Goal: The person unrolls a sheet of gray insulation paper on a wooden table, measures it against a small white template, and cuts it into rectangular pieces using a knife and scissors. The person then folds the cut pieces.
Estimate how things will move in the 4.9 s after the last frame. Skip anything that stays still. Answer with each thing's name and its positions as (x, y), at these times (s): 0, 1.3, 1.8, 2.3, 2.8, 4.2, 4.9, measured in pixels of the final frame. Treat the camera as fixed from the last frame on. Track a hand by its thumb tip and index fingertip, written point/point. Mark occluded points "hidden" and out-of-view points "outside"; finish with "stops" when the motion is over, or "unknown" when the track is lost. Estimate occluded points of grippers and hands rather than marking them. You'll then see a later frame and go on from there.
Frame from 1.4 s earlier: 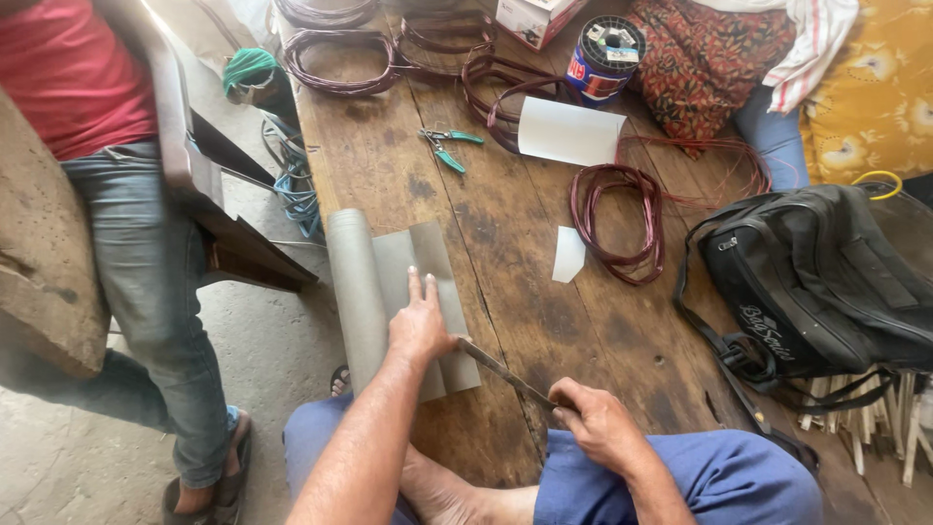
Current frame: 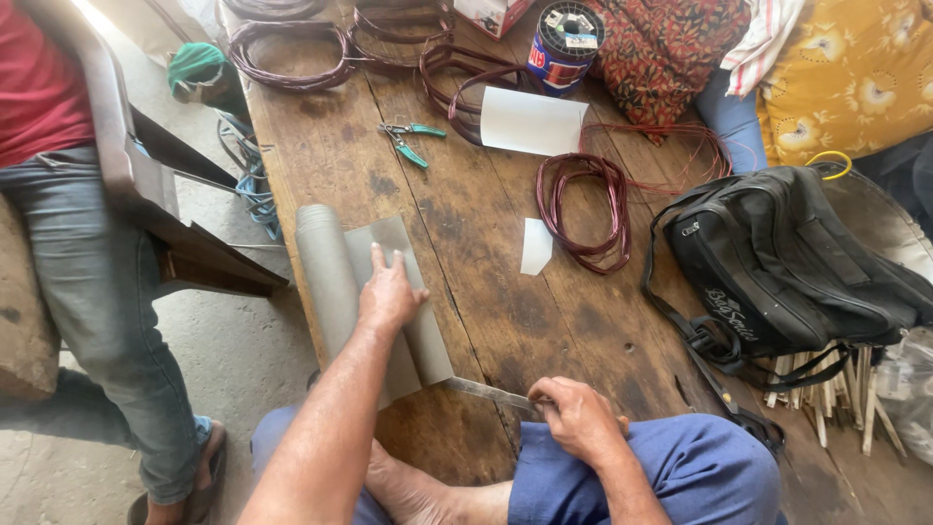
gray insulation paper roll: (335, 292) (344, 284) (344, 281) (329, 274) (318, 263) (315, 264) (440, 308)
wooden-handled knife: (525, 404) (509, 379) (485, 349) (482, 342) (438, 273) (484, 233) (551, 333)
left hand: (428, 297)/(394, 250) (450, 373)/(411, 278) (449, 372)/(409, 279) (427, 337)/(397, 249) (427, 341)/(392, 250) (441, 336)/(393, 254) (464, 349)/(470, 294)
right hand: (541, 400)/(534, 397) (508, 397)/(501, 383) (474, 360)/(468, 346) (477, 354)/(468, 339) (438, 289)/(433, 278) (497, 265)/(497, 242) (565, 357)/(562, 327)

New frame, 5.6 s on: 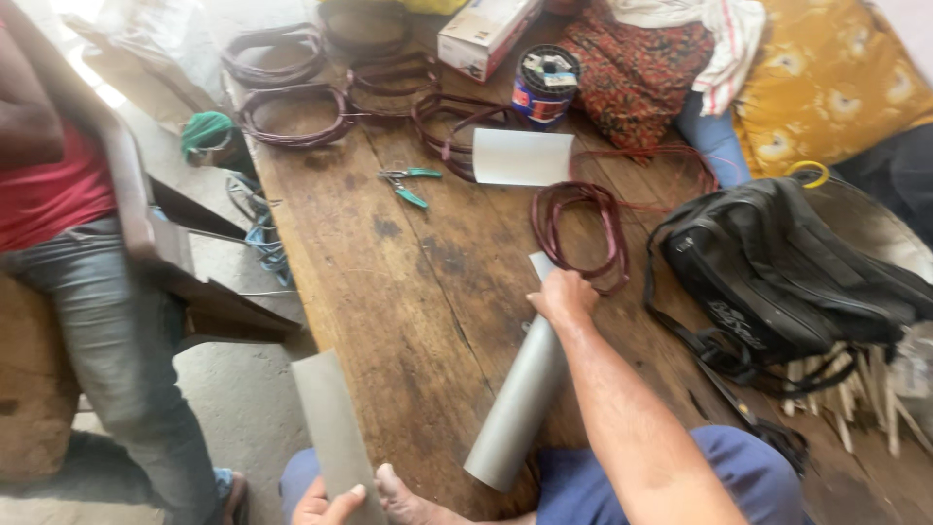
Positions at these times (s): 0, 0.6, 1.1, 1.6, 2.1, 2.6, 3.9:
small white template: (542, 264) (510, 260) (421, 508) outside (445, 518) (466, 459) (441, 475)
long gray paper strip: (335, 436) (378, 449) (382, 417) (365, 425) (431, 441) (504, 385) (511, 426)
left hand: (360, 490)/(364, 468) (389, 506)/(388, 466) (378, 444)/(406, 435) (394, 457)/(410, 444) (414, 458)/(439, 449) (455, 506)/(441, 465) (415, 494)/(411, 440)
right hand: (530, 291)/(554, 282) (519, 266)/(523, 267) (421, 501)/(436, 506) (425, 510)/(422, 506) (430, 481)/(439, 479) (487, 430)/(482, 431) (474, 443)/(466, 447)

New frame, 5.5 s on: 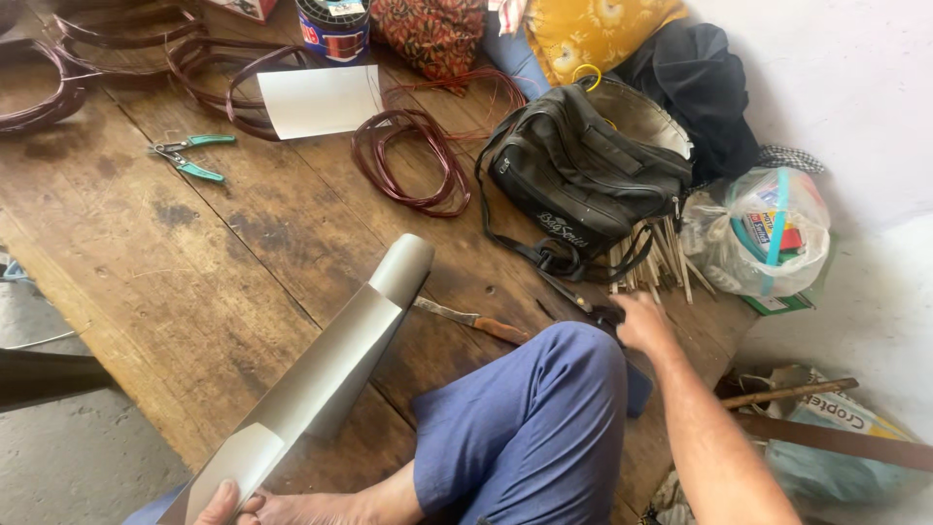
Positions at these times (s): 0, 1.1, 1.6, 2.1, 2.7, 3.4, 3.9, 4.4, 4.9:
small white template: (241, 467) (171, 444) (194, 429) (173, 424) (209, 420) stops
large black scissors: (590, 309) hidden (417, 431) (351, 468) (277, 479) (272, 483) (273, 479) (268, 481) (266, 490)
long gray paper strip: (292, 401) (205, 385) (229, 377) (204, 372) (253, 373) stops
left hand: (238, 472)/(248, 466) (164, 464)/(179, 445) (184, 449)/(198, 431) (171, 441)/(180, 423) (204, 436)/(217, 424) stops

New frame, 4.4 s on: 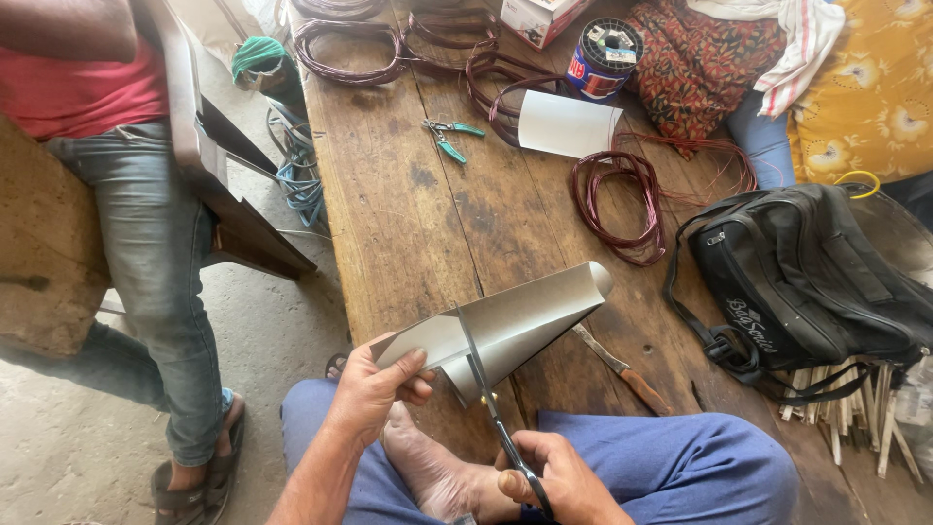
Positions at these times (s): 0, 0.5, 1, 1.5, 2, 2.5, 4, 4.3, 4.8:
small white template: (423, 341) (426, 343) (425, 343) (422, 344) (422, 344) (430, 339) (439, 397) (436, 398) (439, 405)
large black scissors: (490, 400) (493, 404) (495, 407) (492, 403) (489, 402) (502, 388) (504, 432) stops
small gray paper piece: hidden hidden hidden hidden hidden (408, 328) (422, 375) stops
left hand: (420, 350)/(425, 346) (421, 352)/(425, 348) (420, 352)/(424, 346) (419, 354)/(425, 349) (419, 352)/(423, 348) (423, 346)/(427, 345) (427, 399)/(432, 396) stops
right hand: (506, 481)/(505, 476) (513, 487)/(506, 480) (516, 487)/(509, 483) (511, 486)/(510, 480) (493, 485)/(505, 479) (496, 463)/(507, 460) (538, 522)/(533, 484) stops

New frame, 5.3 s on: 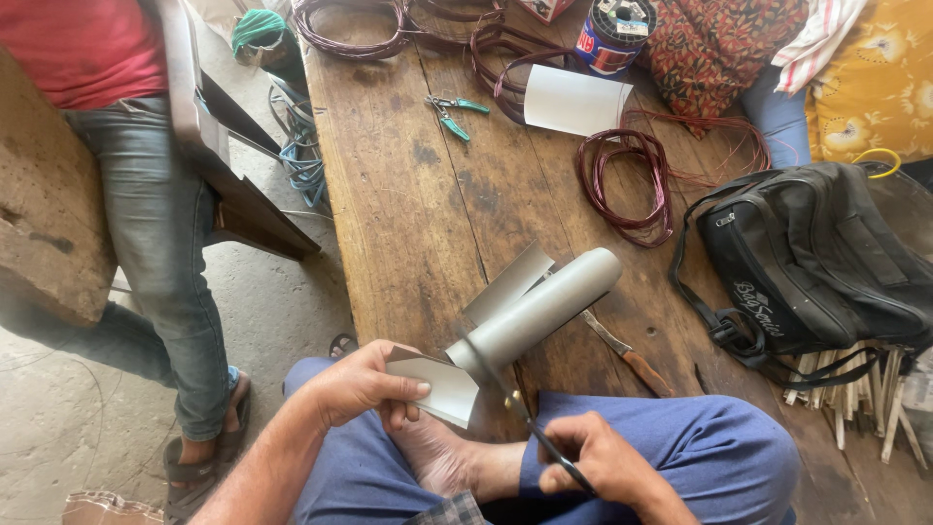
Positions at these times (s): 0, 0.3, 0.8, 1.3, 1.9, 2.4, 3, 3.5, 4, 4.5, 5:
small white template: (437, 388) (468, 420) (464, 380) (433, 348) (426, 339) (423, 339) (423, 339) (441, 358) (438, 365) (437, 372) (459, 455)
large black scissors: (516, 403) (514, 339) (532, 324) (481, 362) (463, 401) (460, 404) (459, 406) (472, 390) (475, 398) (481, 406) (513, 324)
small gray paper piece: (418, 360) (454, 394) (468, 355) (444, 322) (438, 319) (434, 324) (434, 324) (450, 333) (455, 345) (456, 350) (471, 420)
left hand: (425, 389)/(435, 387) (460, 422)/(466, 417) (455, 367)/(469, 365) (421, 325)/(427, 344) (414, 315)/(416, 332) (412, 314)/(413, 334) (412, 315)/(413, 335) (434, 332)/(436, 350) (434, 339)/(443, 345) (433, 347)/(443, 358) (482, 426)/(473, 427)
right hand: (539, 483)/(547, 466) (494, 423)/(497, 398) (480, 393)/(492, 380) (460, 445)/(469, 430) (463, 494)/(468, 477) (461, 496)/(470, 480) (458, 499)/(467, 486) (478, 479)/(472, 466) (489, 492)/(492, 483) (492, 501)/(509, 487) (487, 415)/(493, 387)

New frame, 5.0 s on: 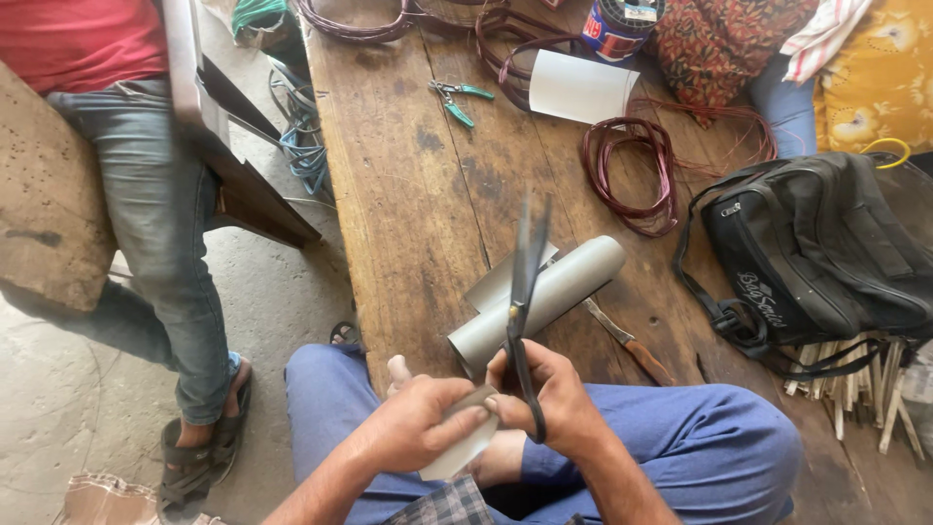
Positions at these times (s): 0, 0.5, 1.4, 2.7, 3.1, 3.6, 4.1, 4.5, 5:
small white template: (461, 443) (457, 402) (406, 331) (406, 327) (404, 329) (405, 339) (414, 346) (416, 350) (421, 355)
large black scissors: (516, 315) (513, 341) (461, 421) (454, 419) (452, 419) (448, 403) (455, 403) (454, 403) (543, 331)
small gray paper piece: (472, 410) (459, 388) (421, 321) (419, 321) (416, 322) (420, 329) (429, 335) stops
left hand: (483, 415)/(475, 417) (441, 378)/(444, 367) (404, 308)/(410, 319) (403, 307)/(405, 317) (400, 308)/(403, 319) (403, 315)/(414, 325) (415, 322)/(427, 327) (418, 329)/(434, 330) (424, 334)/(430, 330)
right hand: (489, 405)/(495, 377) (484, 426)/(491, 406) (476, 514)/(471, 487) (456, 517)/(474, 495) (452, 518)/(470, 502) (442, 502)/(442, 462) (447, 501)/(468, 481) (444, 499)/(453, 468) (521, 409)/(532, 408)

